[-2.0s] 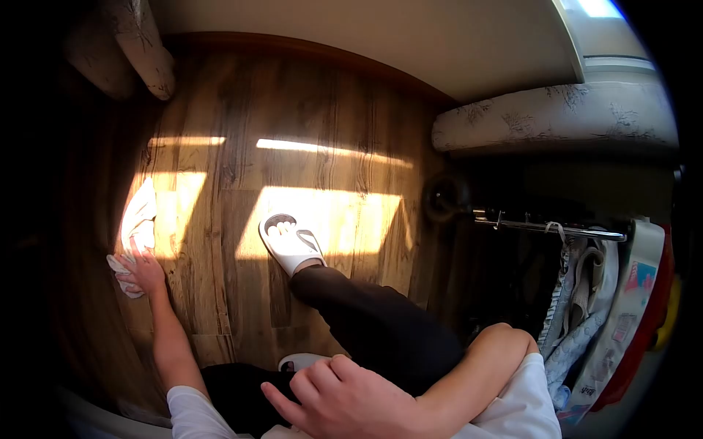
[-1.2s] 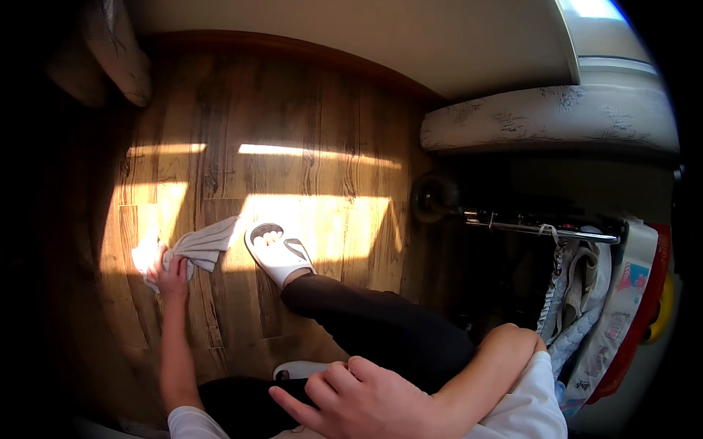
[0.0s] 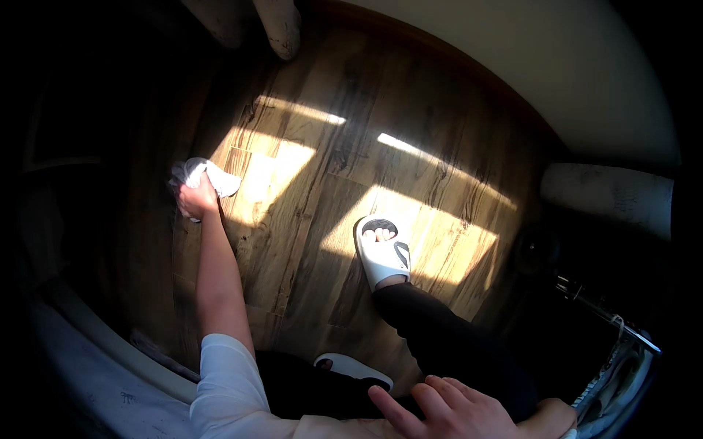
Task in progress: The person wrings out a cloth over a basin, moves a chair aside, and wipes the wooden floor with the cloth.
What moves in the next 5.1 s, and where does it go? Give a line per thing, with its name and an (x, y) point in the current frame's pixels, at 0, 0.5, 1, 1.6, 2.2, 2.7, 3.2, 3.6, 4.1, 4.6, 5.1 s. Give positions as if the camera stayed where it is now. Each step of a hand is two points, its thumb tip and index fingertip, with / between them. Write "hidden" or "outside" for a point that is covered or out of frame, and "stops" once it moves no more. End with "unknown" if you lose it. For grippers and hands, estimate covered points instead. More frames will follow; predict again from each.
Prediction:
white cleaning cloth: (202, 181) (330, 186) (290, 172) (371, 69) (480, 144) (501, 171) (344, 134) (490, 170) (467, 187) (430, 113) (443, 159)
left hand: (206, 172)/(187, 184) (317, 194)/(317, 164) (252, 191)/(292, 168) (264, 298)/(265, 293) (264, 309)/(268, 307) (267, 318)/(271, 315) (273, 315)/(277, 312) (269, 317)/(273, 315) (261, 329)/(265, 325) (257, 331)/(259, 328) (256, 331)/(259, 328)
right hand: (397, 431)/(386, 391) outside/(385, 403) (281, 210)/(291, 140) (342, 104)/(343, 76) (469, 160)/(480, 146) (476, 169)/(488, 155) (352, 157)/(336, 149) (478, 193)/(489, 178) (473, 187)/(483, 177) (432, 135)/(462, 103) (471, 180)/(475, 163)

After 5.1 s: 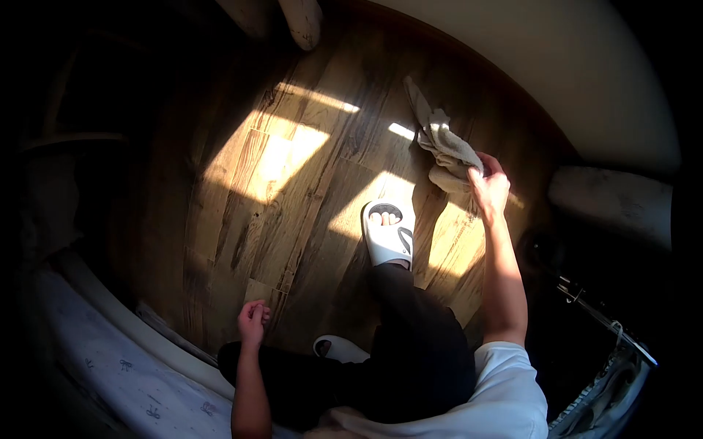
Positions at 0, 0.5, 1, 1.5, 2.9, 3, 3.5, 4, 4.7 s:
white cleaning cloth: (448, 148) (515, 260) (491, 246) (455, 279) (475, 222) (477, 229) (485, 251) (471, 229) (465, 225)
left hand: (259, 304)/(263, 302) (270, 291)/(274, 289) (276, 285)/(280, 284) (279, 282)/(283, 281) (270, 286)/(274, 285) (269, 287)/(273, 285) (267, 291)/(271, 290) (286, 306)/(289, 302) (359, 355)/(360, 346)
right hand: (474, 169)/(479, 154) (551, 264)/(564, 251) (469, 241)/(489, 226) (438, 301)/(462, 279) (470, 231)/(488, 223) (472, 242)/(487, 232) (477, 249)/(491, 254) (467, 233)/(475, 230) (450, 244)/(465, 245)

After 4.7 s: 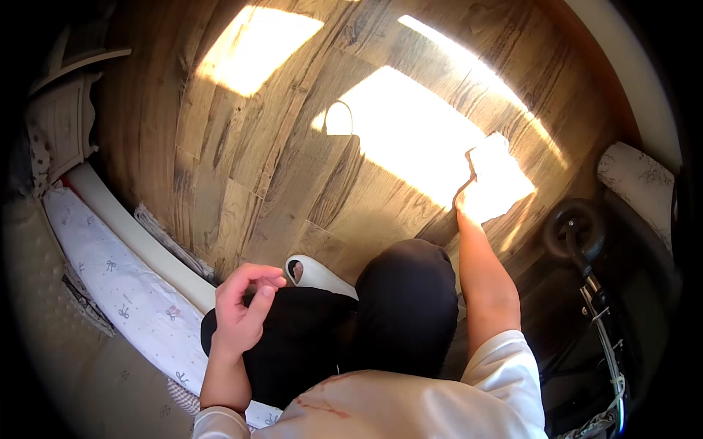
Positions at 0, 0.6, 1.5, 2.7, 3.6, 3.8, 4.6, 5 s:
white cleaning cloth: (492, 165) (489, 173) (422, 136) (500, 122) (400, 95) (330, 122) (391, 103) (288, 174)
left hand: (270, 285)/(276, 273) (328, 419)/(339, 401) (297, 427)/(304, 413) (286, 425)/(288, 408) (265, 426)/(273, 410) (264, 424)/(272, 406) (265, 420)/(275, 403) (264, 417)/(268, 398)
right hand: (467, 183)/(486, 190) (472, 166)/(497, 168) (424, 127)/(444, 113) (495, 127)/(510, 120) (392, 103)/(417, 76) (327, 138)/(339, 107) (386, 116)/(399, 93) (291, 168)/(292, 141)

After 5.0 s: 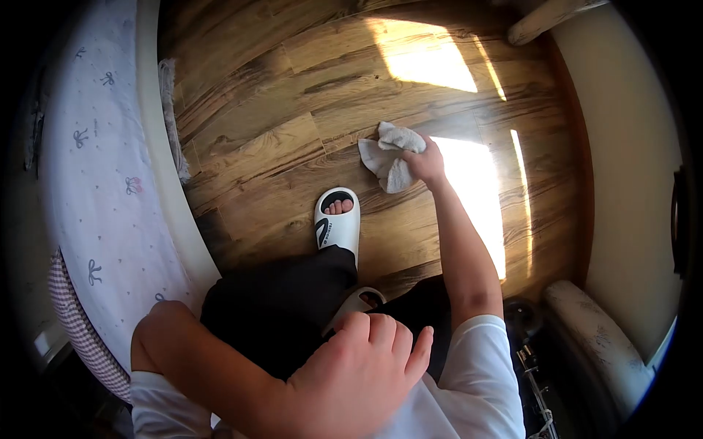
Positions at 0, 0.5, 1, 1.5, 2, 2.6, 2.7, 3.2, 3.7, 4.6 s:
white cleaning cloth: (391, 156) (512, 253) (434, 191) (519, 256) (446, 200) (430, 198) (431, 198) (499, 232) (509, 238) (516, 285)
left hand: (385, 366)/(416, 333) (364, 355)/(395, 324) (386, 379)/(418, 337) (395, 377)/(432, 329) (414, 392)/(447, 350) (411, 392)/(445, 355) (407, 394)/(445, 355) (405, 391)/(443, 350) (413, 366)/(443, 327) (517, 325)/(525, 309)
right hand: (405, 155)/(411, 138) (507, 254)/(520, 253) (432, 211)/(442, 190) (509, 251)/(522, 254) (453, 213)/(459, 195) (438, 218)/(449, 197) (437, 217)/(445, 196) (480, 238)/(500, 237) (500, 243)/(514, 242) (514, 296)/(527, 278)

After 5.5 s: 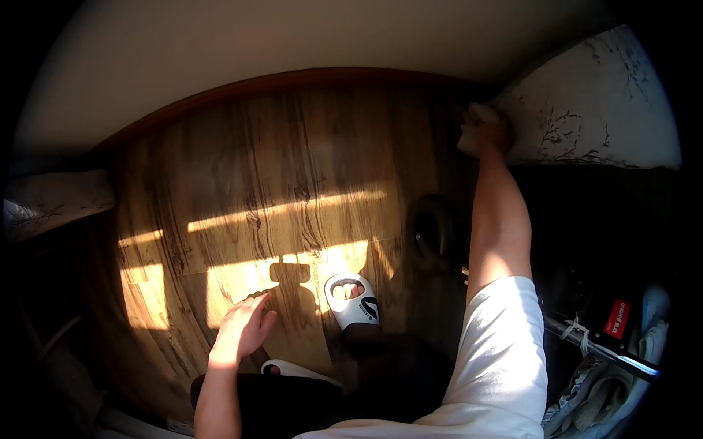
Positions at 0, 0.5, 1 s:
white cleaning cloth: (479, 127) (464, 148) (478, 138)
left hand: (272, 316)/(265, 298) (251, 325)/(248, 312) (243, 328)/(241, 321)
right hand: (479, 123)/(495, 116) (462, 141)/(475, 142) (476, 135)/(491, 139)

